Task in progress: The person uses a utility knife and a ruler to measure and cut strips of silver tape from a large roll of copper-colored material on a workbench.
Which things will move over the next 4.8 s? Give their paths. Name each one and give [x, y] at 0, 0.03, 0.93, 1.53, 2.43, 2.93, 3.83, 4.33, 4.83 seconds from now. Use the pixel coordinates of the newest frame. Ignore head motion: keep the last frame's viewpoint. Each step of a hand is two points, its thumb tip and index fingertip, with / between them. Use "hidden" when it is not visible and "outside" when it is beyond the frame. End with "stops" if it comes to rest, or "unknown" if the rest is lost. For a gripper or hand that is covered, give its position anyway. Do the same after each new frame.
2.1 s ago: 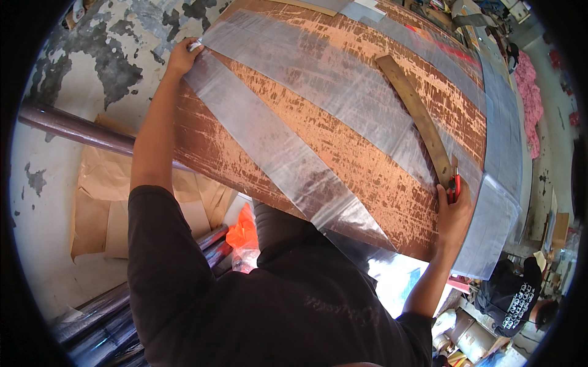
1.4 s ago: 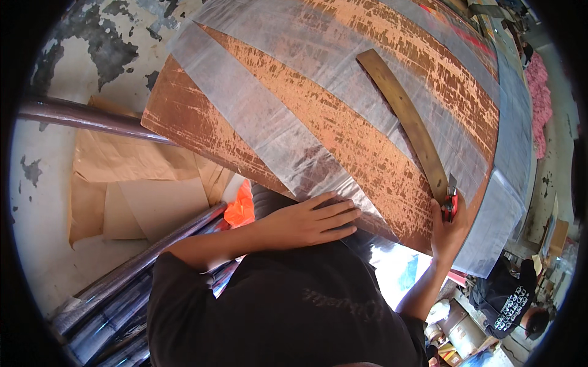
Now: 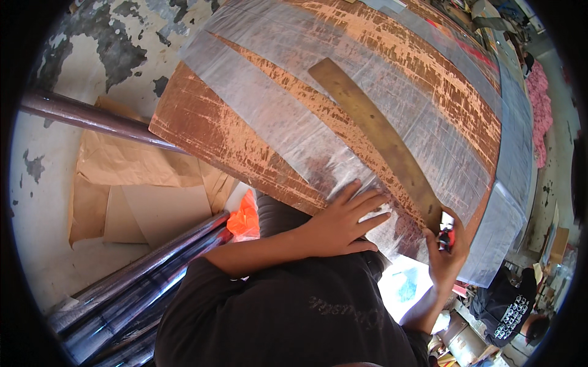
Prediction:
brass-colored ruler: [380, 138] [377, 137] [399, 124] [312, 84] [250, 96] [251, 99] [256, 101] [286, 114] [284, 107]
red utility knife: [446, 235] [443, 234] [450, 213] [398, 143] [286, 123] [288, 126] [276, 89] [203, 57] [205, 59]
left hand: [372, 245]/[386, 213] [370, 244]/[385, 213] [214, 45]/[193, 36] [219, 67]/[201, 53] [209, 79]/[192, 65] [210, 79]/[193, 64] [220, 84]/[193, 64] [225, 87]/[194, 64] [227, 85]/[195, 65]
right hand: [428, 233]/[441, 216] [424, 232]/[437, 218] [437, 213]/[451, 195] [384, 157]/[395, 143] [292, 135]/[297, 117] [297, 134]/[300, 118] [272, 104]/[286, 94] [215, 67]/[209, 53] [218, 70]/[212, 58]

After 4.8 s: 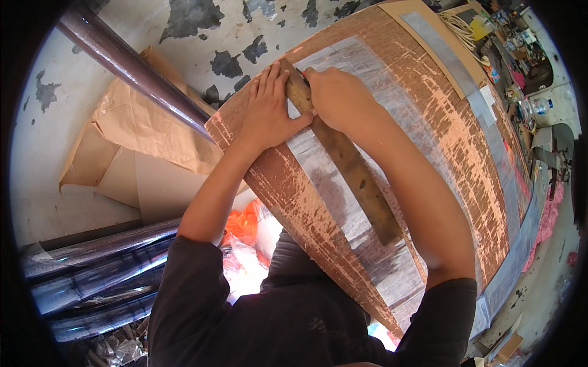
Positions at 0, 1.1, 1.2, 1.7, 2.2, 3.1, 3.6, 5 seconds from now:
brass-colored ruler: [345, 156] [324, 122] [323, 117] [342, 127] [450, 197] [451, 201] hidden [421, 210]
red utility knife: [304, 77] [373, 173] [374, 171] [411, 162] [485, 256] [439, 318] [496, 348] [438, 275]
translucent silvery plastic strip: [345, 209] [345, 209] [345, 209] [345, 209] [375, 230] [363, 227] [450, 240] [517, 171]
translucent silvery plastic sheet: [411, 136] [411, 136] [411, 136] [411, 136] [411, 136] [411, 136] hidden [379, 198]
left hand: [311, 116]/[283, 72] [293, 85]/[272, 64] [292, 83]/[271, 60] [282, 73]/[259, 54] [293, 82]/[277, 60] [274, 60]/[271, 55] outside [365, 204]/[360, 145]
right hand: [313, 100]/[313, 81] [364, 212]/[380, 194] [365, 209]/[382, 191] [398, 190]/[405, 182] [472, 261]/[481, 259] [409, 332]/[433, 319] [484, 345]/[487, 343] [432, 281]/[449, 275]

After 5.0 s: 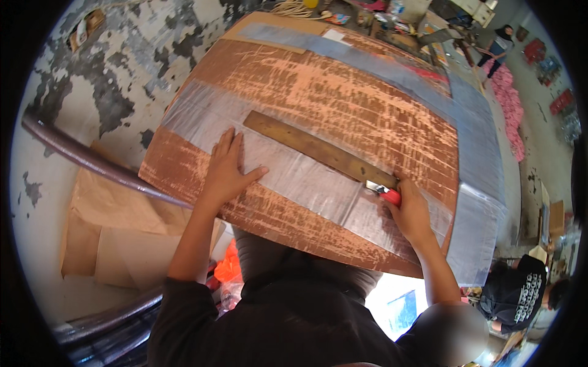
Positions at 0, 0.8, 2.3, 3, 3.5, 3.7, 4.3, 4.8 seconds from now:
brass-colored ruler: [322, 150] [326, 200] [311, 193] [310, 191] [308, 191] [309, 191] [315, 190] [308, 198]
red utility knife: [386, 193] [397, 253] [385, 252] [384, 250] [385, 250] [384, 249] [383, 250] [409, 210]
left hand: [264, 171]/[236, 134] [287, 185]/[259, 142] [298, 190]/[267, 152] [306, 195]/[268, 151] stops
right hand: [387, 203]/[396, 185] [392, 253]/[406, 243] [375, 246]/[396, 238] [374, 244]/[395, 237] [373, 245]/[395, 237] [376, 243]/[393, 237] [376, 242]/[392, 237] [401, 218]/[402, 203]

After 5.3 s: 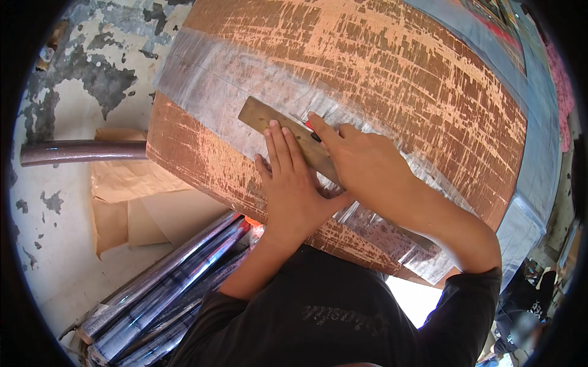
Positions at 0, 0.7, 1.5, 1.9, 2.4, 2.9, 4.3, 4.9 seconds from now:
brass-colored ruler: [323, 161] [331, 166] [347, 174] [346, 173] [327, 168] [330, 167] [329, 178] [459, 129]
red utility knife: [313, 131] [332, 147] [400, 198] [419, 210] [300, 123] hidden [415, 211] [496, 208]
left hand: [350, 193]/[282, 131] [351, 191]/[284, 130] [350, 189]/[277, 127] [351, 190]/[279, 129] [351, 192]/[285, 130] [352, 190]/[285, 130] [307, 198]/[281, 149] [306, 169]/[287, 122]
right hand: [336, 164]/[315, 118] [358, 182]/[335, 135] [424, 227]/[404, 186] [442, 232]/[417, 195] [319, 142]/[296, 110] [343, 163]/[321, 125] [396, 231]/[413, 211] [475, 212]/[492, 205]

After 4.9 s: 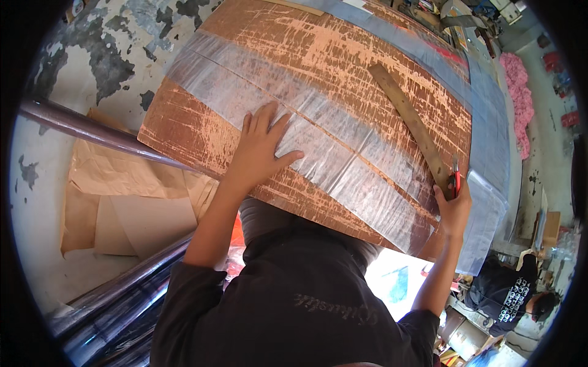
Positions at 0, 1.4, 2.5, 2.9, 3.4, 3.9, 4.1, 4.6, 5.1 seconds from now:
red utility knife: [456, 181] [302, 118] [309, 125] [309, 125] [311, 127] [318, 127] [312, 130] stops
left hand: [296, 154]/[285, 113] [271, 124]/[267, 74] [271, 124]/[266, 73] unknown
right hand: [438, 188]/[452, 179] [316, 130]/[299, 106] [323, 140]/[307, 113] [327, 141]/[306, 114] [333, 142]/[308, 116] [330, 143]/[313, 114] [325, 146]/[309, 117] [329, 147]/[306, 119] [335, 146]/[309, 120]

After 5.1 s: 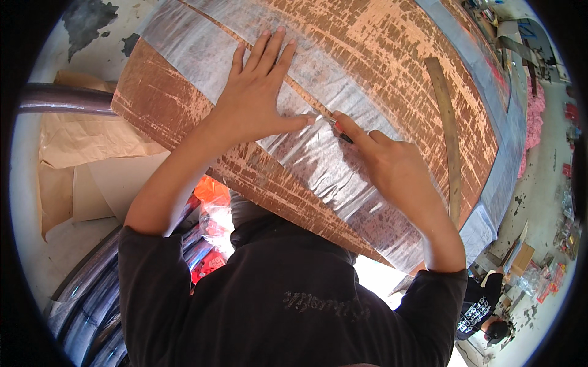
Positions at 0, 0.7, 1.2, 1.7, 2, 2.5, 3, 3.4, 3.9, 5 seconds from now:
red utility knife: [340, 130] [413, 186] [392, 214] [400, 147] [495, 268] outside [410, 311] [422, 287] [461, 281] [461, 274]
translucent silvery plastic sheet: [307, 151] [307, 151] [315, 154] [316, 150] [320, 155] [334, 167] [334, 167] [328, 162] [350, 153] [458, 40]
narrow translucent plastic strip: [334, 90] [334, 90] [334, 90] [338, 85] [391, 121] [415, 348] hidden hidden hidden hidden
left hand: [301, 117]/[292, 39] [299, 116]/[292, 54] [258, 141]/[280, 82] [266, 146]/[272, 92] [276, 163]/[287, 114] [264, 141]/[277, 95] [152, 35]/[132, 21] [150, 38]/[138, 30] outside [146, 68]/[147, 84]
right hand: [362, 152]/[340, 114] [407, 196]/[416, 187] [373, 227]/[396, 212] [384, 171]/[407, 152] [460, 262]/[491, 235] outside [408, 303]/[402, 302] [411, 266]/[409, 271] [452, 260]/[448, 273] [460, 267]/[458, 273]

